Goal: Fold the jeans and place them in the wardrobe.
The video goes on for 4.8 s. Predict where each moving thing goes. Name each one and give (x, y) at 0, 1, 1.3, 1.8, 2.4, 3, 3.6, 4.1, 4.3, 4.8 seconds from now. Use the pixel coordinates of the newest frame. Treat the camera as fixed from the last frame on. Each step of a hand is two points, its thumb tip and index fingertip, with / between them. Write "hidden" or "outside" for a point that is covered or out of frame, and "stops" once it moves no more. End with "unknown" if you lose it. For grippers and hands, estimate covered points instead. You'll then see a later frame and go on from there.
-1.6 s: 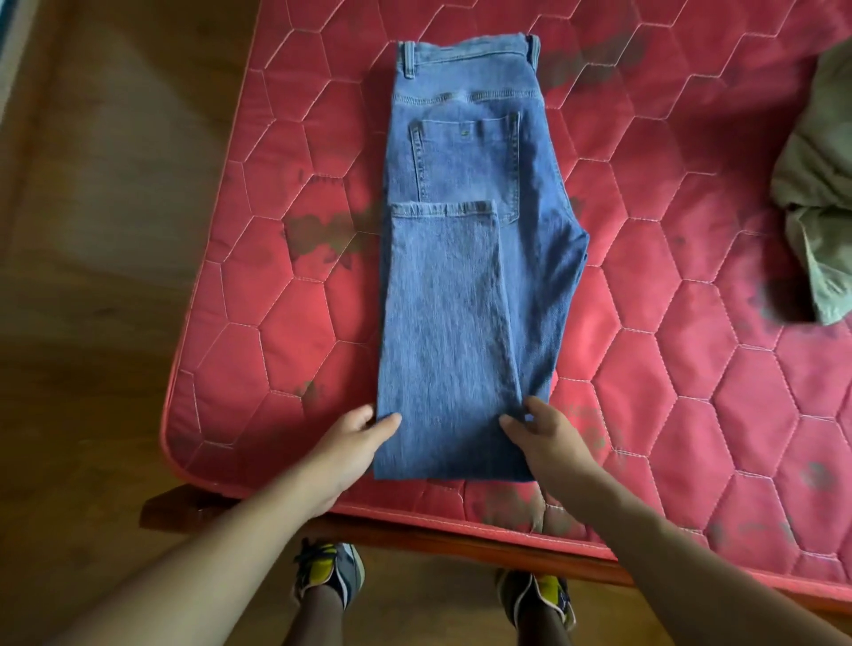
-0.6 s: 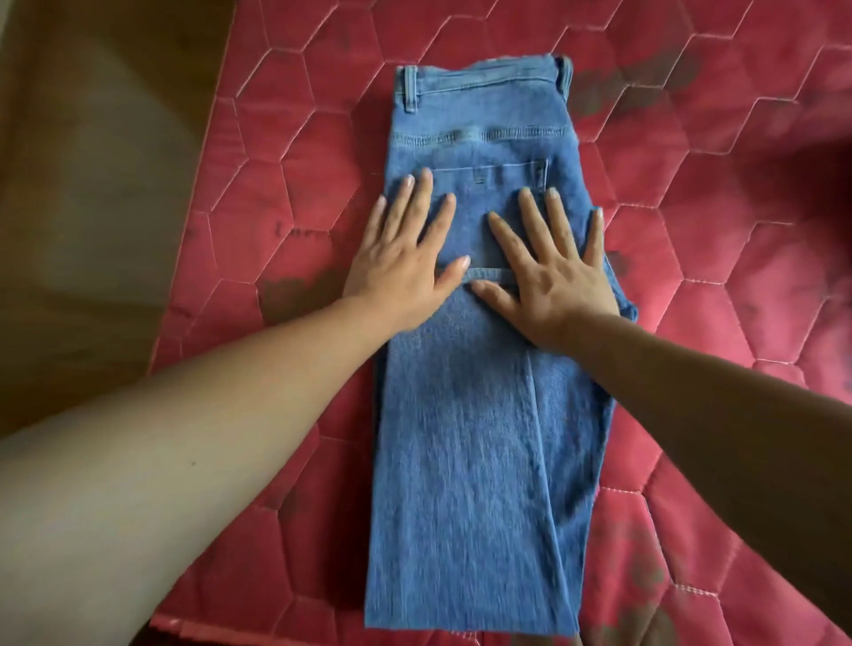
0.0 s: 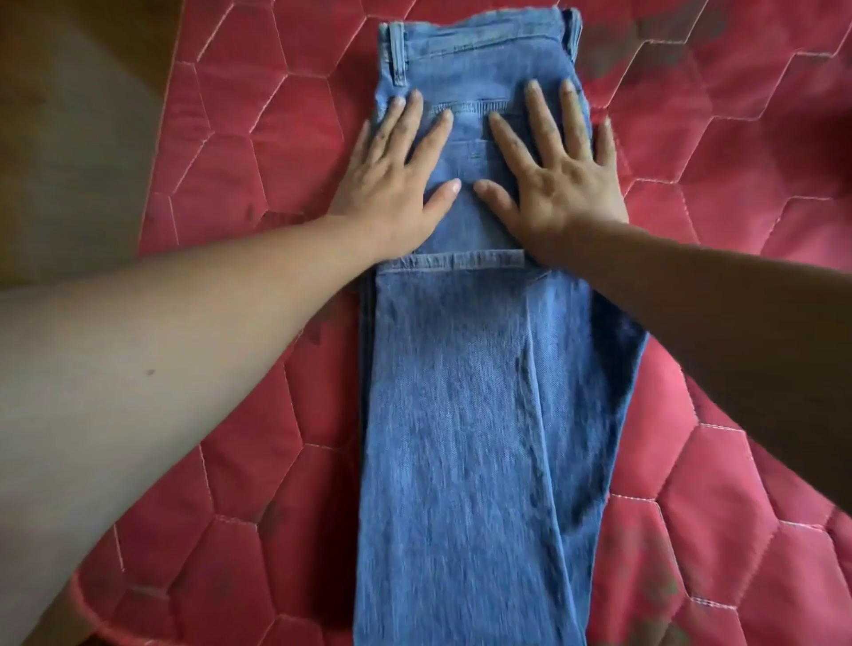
blue jeans: (479, 326) (487, 326) (486, 287) (481, 286) (481, 286) (478, 405) (477, 414) stops
left hand: (452, 187)/(440, 118) (407, 241)/(401, 206) (395, 58)/outside (441, 218)/(419, 152) (417, 421)/(378, 353) (368, 593)/(345, 571) (437, 365)/(417, 295) (454, 265)/(438, 196) (454, 283)/(440, 209) (403, 467)/(392, 396)
right hand: (479, 183)/(500, 118) (517, 243)/(531, 215) (518, 80)/outside (473, 215)/(500, 150) (515, 435)/(563, 373) (556, 628)/(570, 626) (486, 372)/(520, 295) (476, 246)/(511, 172) (481, 271)/(514, 188) (501, 479)/(537, 397)

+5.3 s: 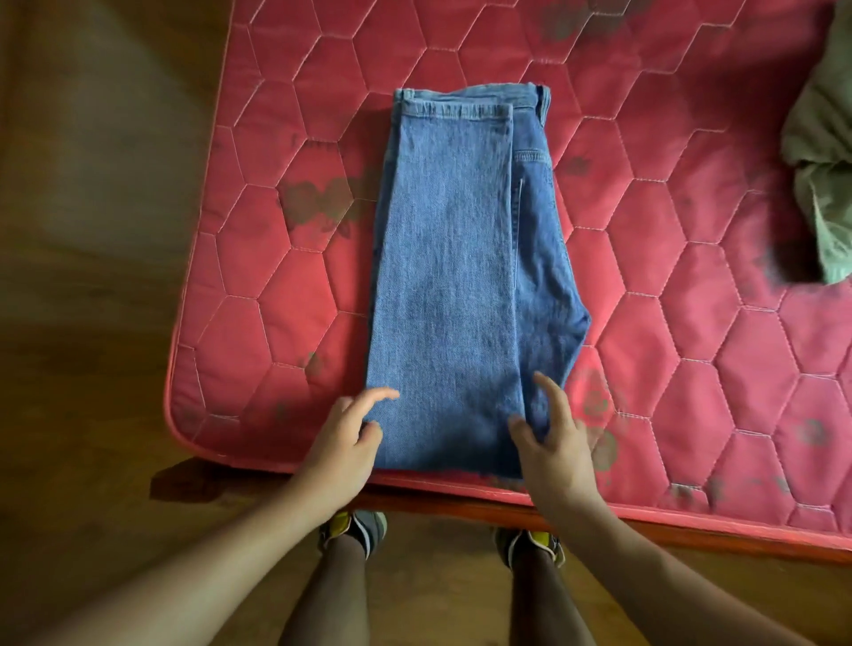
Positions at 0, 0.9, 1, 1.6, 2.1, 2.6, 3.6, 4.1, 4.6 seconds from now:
blue jeans: (469, 280) (467, 228) (467, 230) (474, 208) (471, 228) (482, 178) (477, 184) (477, 184) (470, 335)
left hand: (371, 420)/(401, 395) (409, 285)/(407, 261) (405, 311)/(402, 271) (407, 227)/(409, 201) (394, 262)/(404, 229) (406, 154)/(410, 141) (437, 250)/(422, 192) (456, 125)/(443, 55) (431, 276)/(417, 249)
right hand: (510, 413)/(528, 368) (525, 285)/(518, 290) (518, 319)/(511, 309) (537, 229)/(512, 220) (535, 275)/(517, 267) (542, 171)/(536, 156) (478, 263)/(505, 205) (482, 132)/(508, 75) (484, 275)/(504, 230)

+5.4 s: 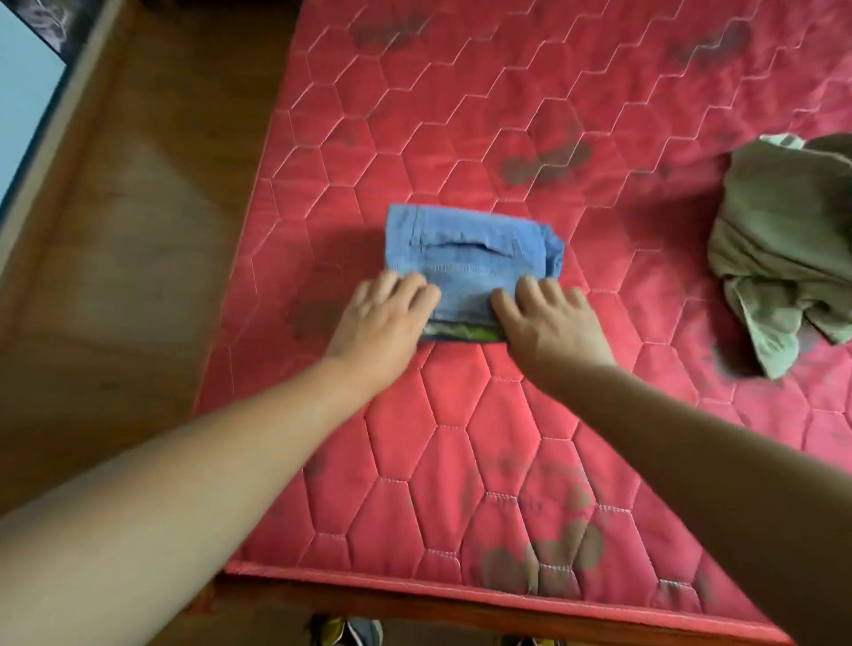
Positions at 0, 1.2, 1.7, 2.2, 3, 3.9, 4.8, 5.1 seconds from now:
blue jeans: (470, 269) (468, 312) (469, 310) (428, 278) hidden hidden hidden hidden
left hand: (402, 332)/(421, 305) (444, 280)/(424, 241) (410, 286)/(387, 289) (327, 260)/(341, 233) unknown
right hand: (525, 330)/(515, 304) (474, 281)/(491, 240) (517, 295)/(547, 293) (499, 302)/(480, 250) unknown

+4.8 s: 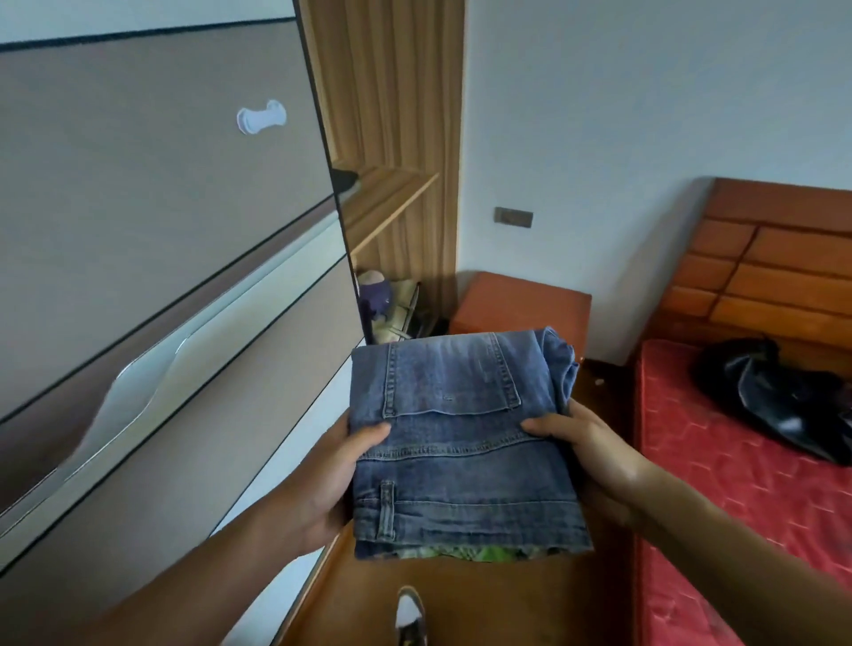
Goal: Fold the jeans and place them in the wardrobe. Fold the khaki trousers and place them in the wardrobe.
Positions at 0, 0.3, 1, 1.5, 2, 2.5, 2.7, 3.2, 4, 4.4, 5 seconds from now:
blue jeans: (463, 446) (462, 315) (464, 205) (414, 185) (376, 175) (324, 160) (318, 177) stops
left hand: (393, 423)/(403, 406) (410, 296)/(417, 289) (434, 203)/(426, 200) (390, 189)/(383, 185) (356, 181)/(342, 173) (310, 164)/(296, 157) (305, 178)/(307, 177) (307, 185)/(288, 181) (313, 180)/(295, 182) (340, 177)/(329, 191) (411, 226)/(393, 234)
right hand: (521, 427)/(505, 394) (506, 296)/(499, 279) (487, 187)/(477, 182) (432, 167)/(421, 166) (386, 162)/(378, 158) (333, 147)/(331, 145) (324, 169)/(317, 161) (313, 184)/(304, 177) (318, 174)/(316, 180) (351, 169)/(347, 174) (418, 199)/(408, 203)

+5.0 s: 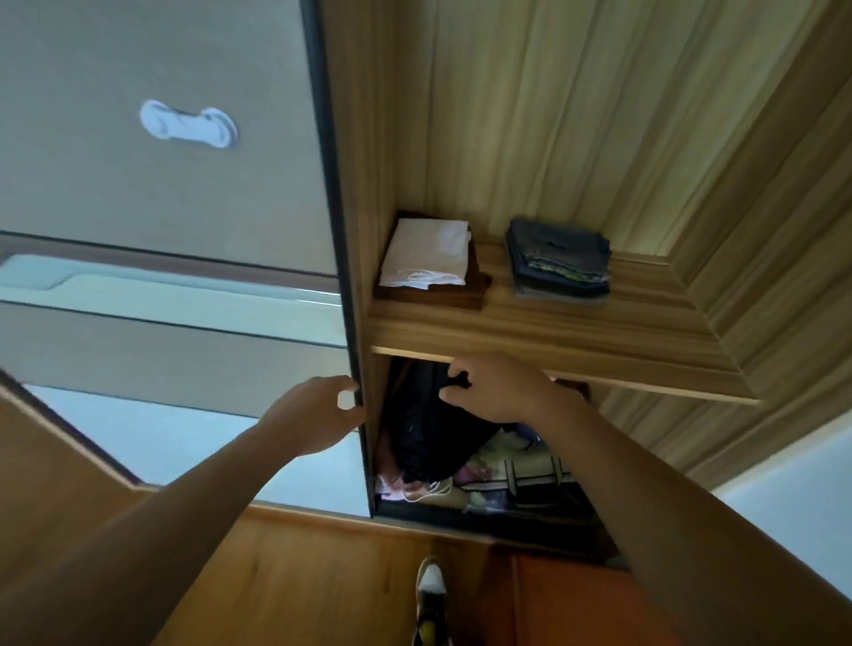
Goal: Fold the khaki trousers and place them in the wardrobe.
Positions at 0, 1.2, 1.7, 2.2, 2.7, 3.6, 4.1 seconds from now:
left hand: (364, 406)/(358, 387) outside outside unknown
right hand: (441, 390)/(453, 380) outside outside unknown

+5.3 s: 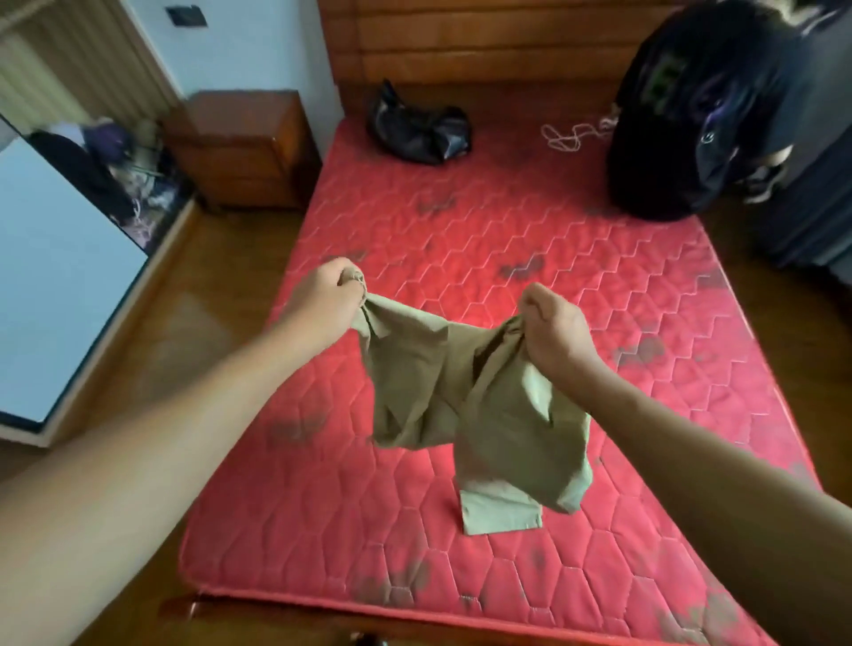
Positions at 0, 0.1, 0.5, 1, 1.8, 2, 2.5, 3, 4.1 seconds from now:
khaki trousers: (479, 393) (483, 388) (413, 323) (296, 321) (296, 414) (360, 416) (313, 391) (342, 363) (353, 376)
left hand: (352, 287)/(363, 294) (314, 272)/(323, 280) (238, 253)/(252, 220) (203, 252)/(194, 212) (33, 374)/(34, 200) (80, 403)/(174, 244) (254, 303)/(264, 266) (18, 201)/(8, 188) (184, 368)/(206, 344)
right hand: (535, 309)/(529, 321) (521, 276)/(510, 287) (422, 104)/(394, 111) (317, 171)/(288, 139) (205, 106)/(186, 133) (222, 110)/(226, 133) (286, 223)/(335, 205) (466, 207)/(439, 158) (321, 181)/(284, 183)

